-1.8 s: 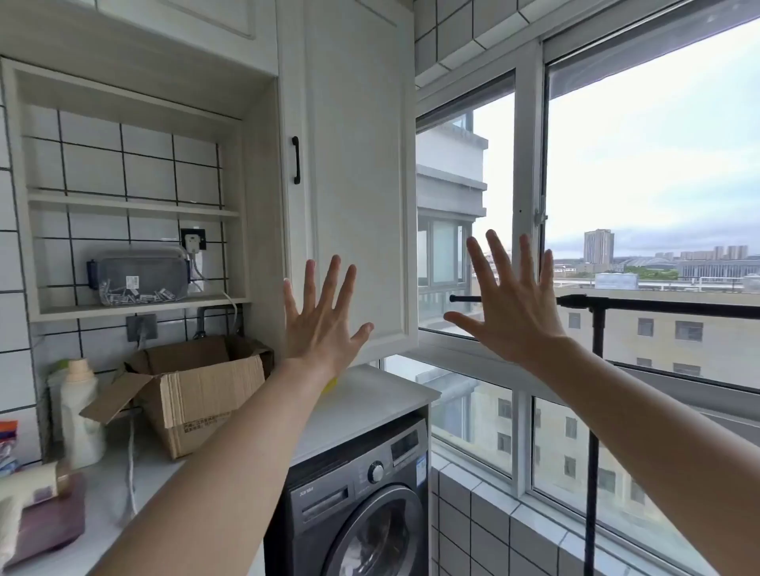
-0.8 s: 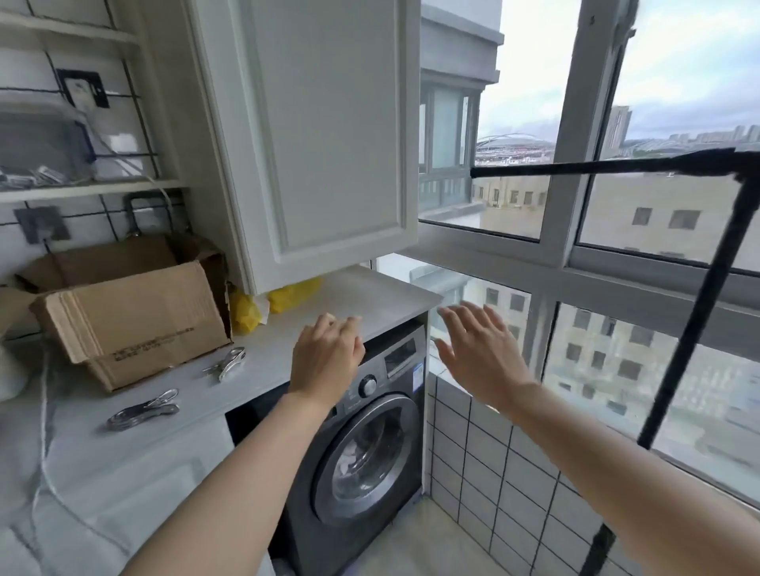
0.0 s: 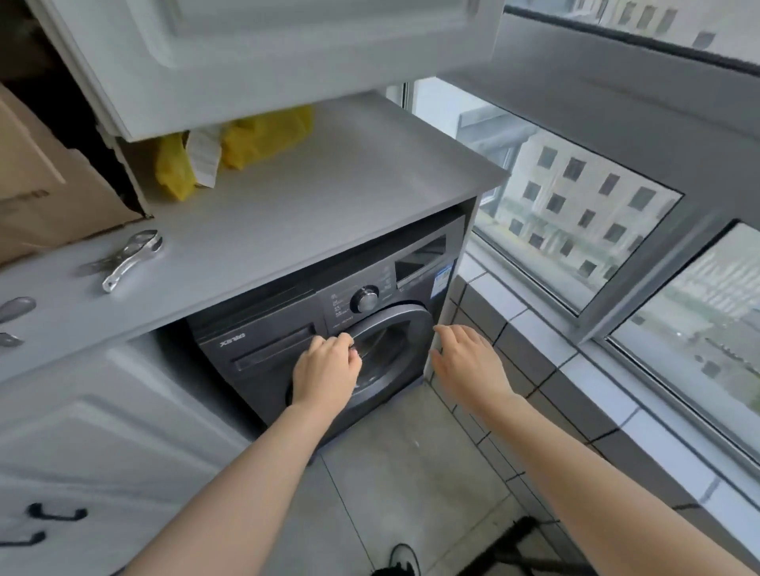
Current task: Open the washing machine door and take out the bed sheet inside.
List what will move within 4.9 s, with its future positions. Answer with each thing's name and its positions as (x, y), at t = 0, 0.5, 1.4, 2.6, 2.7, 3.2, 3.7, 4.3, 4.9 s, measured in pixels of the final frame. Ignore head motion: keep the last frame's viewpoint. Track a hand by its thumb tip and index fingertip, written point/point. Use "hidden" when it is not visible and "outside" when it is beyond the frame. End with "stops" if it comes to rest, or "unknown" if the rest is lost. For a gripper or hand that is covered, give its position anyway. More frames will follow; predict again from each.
round washing machine door: (374, 354) (374, 354) (358, 366) (354, 477) (346, 484) (314, 503) (301, 512) (247, 528) (247, 528)
left hand: (352, 346)/(351, 341) (378, 334)/(384, 339) (377, 333)/(380, 337) (334, 475)/(336, 478) (322, 483)/(325, 485) (278, 512)/(276, 515) (283, 471)/(283, 458) (348, 413)/(342, 401) (337, 377)/(330, 343)
right hand: (435, 347)/(437, 329) (405, 330)/(410, 307) (407, 327)/(403, 310) (377, 524)/(379, 513) (363, 537)/(366, 528) outside/(302, 568) (366, 511)/(363, 503) (385, 401)/(384, 395) (347, 367)/(349, 336)

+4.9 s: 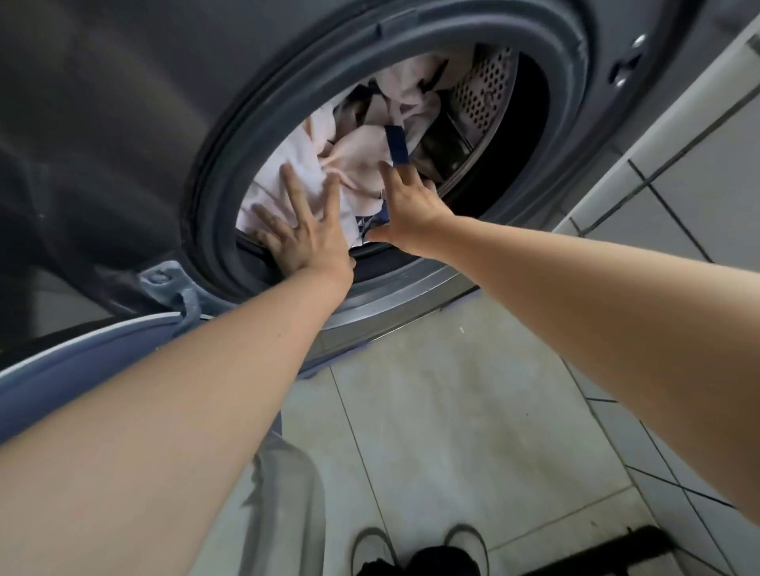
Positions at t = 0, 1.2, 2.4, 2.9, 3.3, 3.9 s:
pale pink bed sheet with blue trim: (332, 172) (373, 269) (423, 381) (366, 359) (371, 422) (394, 414)
left hand: (345, 257)/(329, 172) (420, 450)/(445, 434) (380, 380)/(414, 408) (417, 455)/(373, 436) (416, 507)/(385, 473) outside/(440, 544)
right hand: (366, 237)/(381, 162) (409, 321)/(435, 345) (506, 476)/(499, 428) outside/(420, 566) (495, 397)/(452, 450) (423, 495)/(426, 474)

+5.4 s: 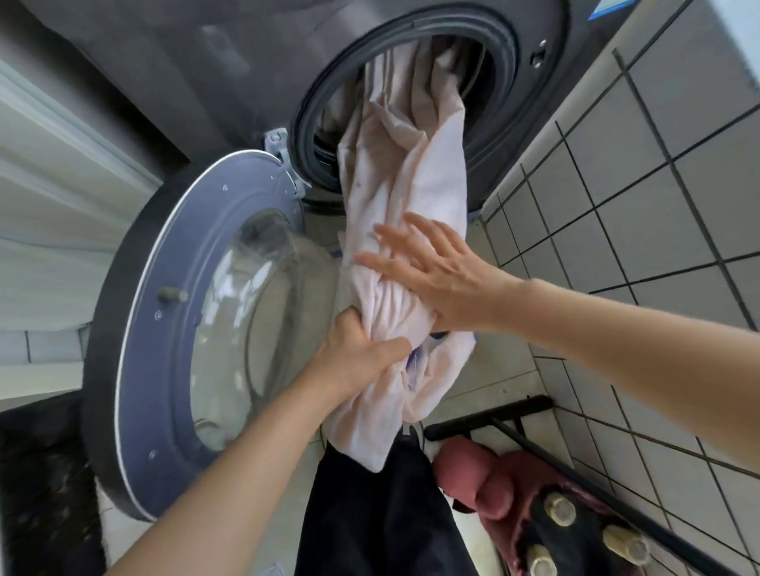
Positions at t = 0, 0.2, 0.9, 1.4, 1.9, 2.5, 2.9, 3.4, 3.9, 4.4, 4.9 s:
pale pink bed sheet with blue trim: (398, 243) (378, 243) (351, 244) (344, 271) (362, 279) (367, 243) (361, 262) (341, 304) (348, 300) (340, 272) (324, 283)
left hand: (404, 342)/(393, 324) (378, 359)/(362, 353) (303, 365)/(273, 344) (245, 369)/(251, 321) (273, 322)/(287, 302) (348, 340)/(332, 290) (296, 360)/(303, 346) (257, 360)/(271, 357) (257, 395)/(236, 301) (334, 401)/(278, 290) (275, 362)/(273, 352)
right hand: (418, 332)/(364, 253) (391, 345)/(330, 274) (366, 316)/(336, 294) (364, 286)/(357, 272) (384, 285)/(341, 251) (342, 333)/(341, 288) (386, 348)/(325, 289) (366, 363)/(318, 326) (379, 304)/(372, 292) (335, 324)/(322, 299) (333, 375)/(295, 296)

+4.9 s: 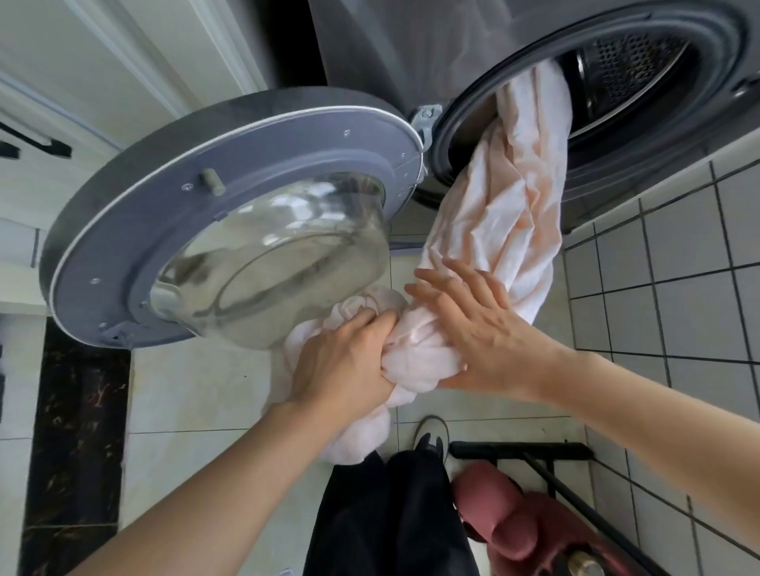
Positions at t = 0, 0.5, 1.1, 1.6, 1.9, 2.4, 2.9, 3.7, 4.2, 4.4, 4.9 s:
pale pink bed sheet with blue trim: (451, 285) (426, 317) (445, 321) (445, 297) (434, 303) (434, 317) (424, 311) (444, 312) (428, 319) (425, 323) (418, 322)
left hand: (380, 356)/(385, 346) (361, 385)/(378, 361) (371, 407)/(345, 320) (438, 384)/(409, 278) (407, 349)/(399, 310) (387, 372)/(410, 335) (386, 364)/(363, 341) (402, 386)/(381, 293) (419, 369)/(413, 332) (392, 381)/(381, 359) (378, 385)/(375, 364)
right hand: (432, 384)/(413, 291) (426, 348)/(393, 307) (488, 298)/(469, 272) (443, 343)/(419, 313) (426, 371)/(410, 304) (443, 368)/(406, 280) (442, 323)/(434, 291) (497, 322)/(485, 285) (458, 375)/(427, 325) (488, 342)/(431, 291) (445, 309)/(407, 267)

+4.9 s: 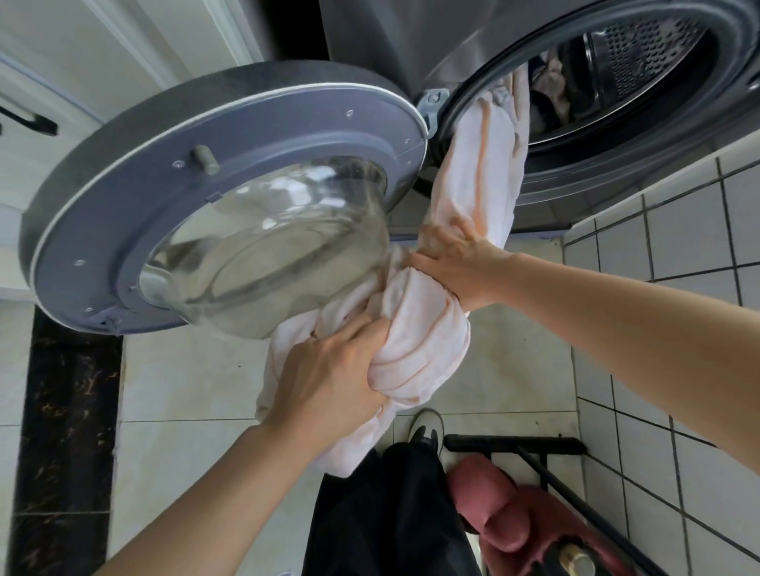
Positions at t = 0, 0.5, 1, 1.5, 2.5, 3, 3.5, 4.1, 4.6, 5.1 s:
pale pink bed sheet with blue trim: (418, 315) (435, 308) (430, 302) (437, 303) (396, 331) (418, 337) (408, 432) hidden hidden hidden
left hand: (376, 379)/(375, 358) (384, 385)/(369, 302) (463, 388)/(384, 257) (407, 352)/(401, 332) (335, 407)/(328, 387) (330, 392)/(303, 369) (177, 533)/(81, 474) unknown
right hand: (446, 302)/(408, 259) (510, 250)/(490, 232) (481, 294)/(472, 271) (479, 327)/(469, 300) (429, 306)/(418, 279) (501, 333)/(494, 282) (662, 403)/(616, 297) unknown

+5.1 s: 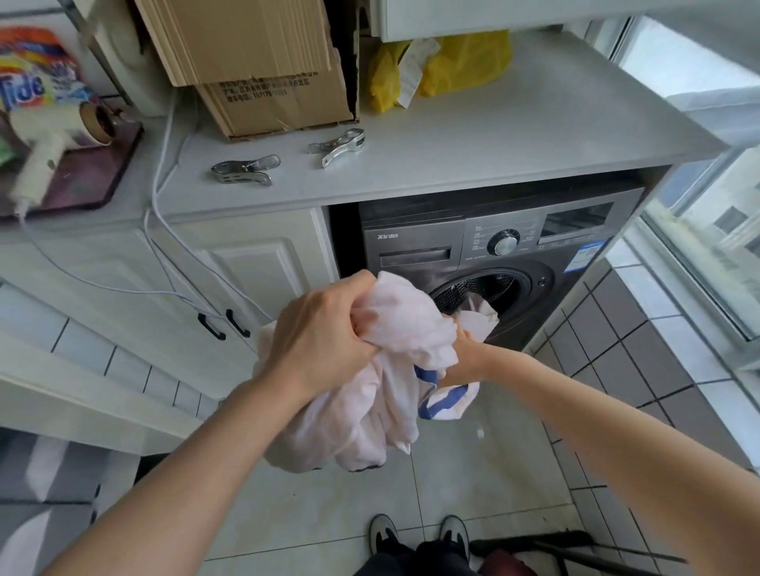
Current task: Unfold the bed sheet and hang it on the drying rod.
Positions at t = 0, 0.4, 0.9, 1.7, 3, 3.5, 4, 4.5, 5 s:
pale pink bed sheet with blue trim: (380, 380) (368, 339) (428, 241) outside outside hidden hidden hidden outside
left hand: (370, 326)/(356, 312) (333, 297)/(310, 273) (397, 201)/(353, 177) outside unknown
right hand: (417, 388)/(411, 325) (435, 310)/(429, 286) (573, 126)/(547, 106) outside unknown

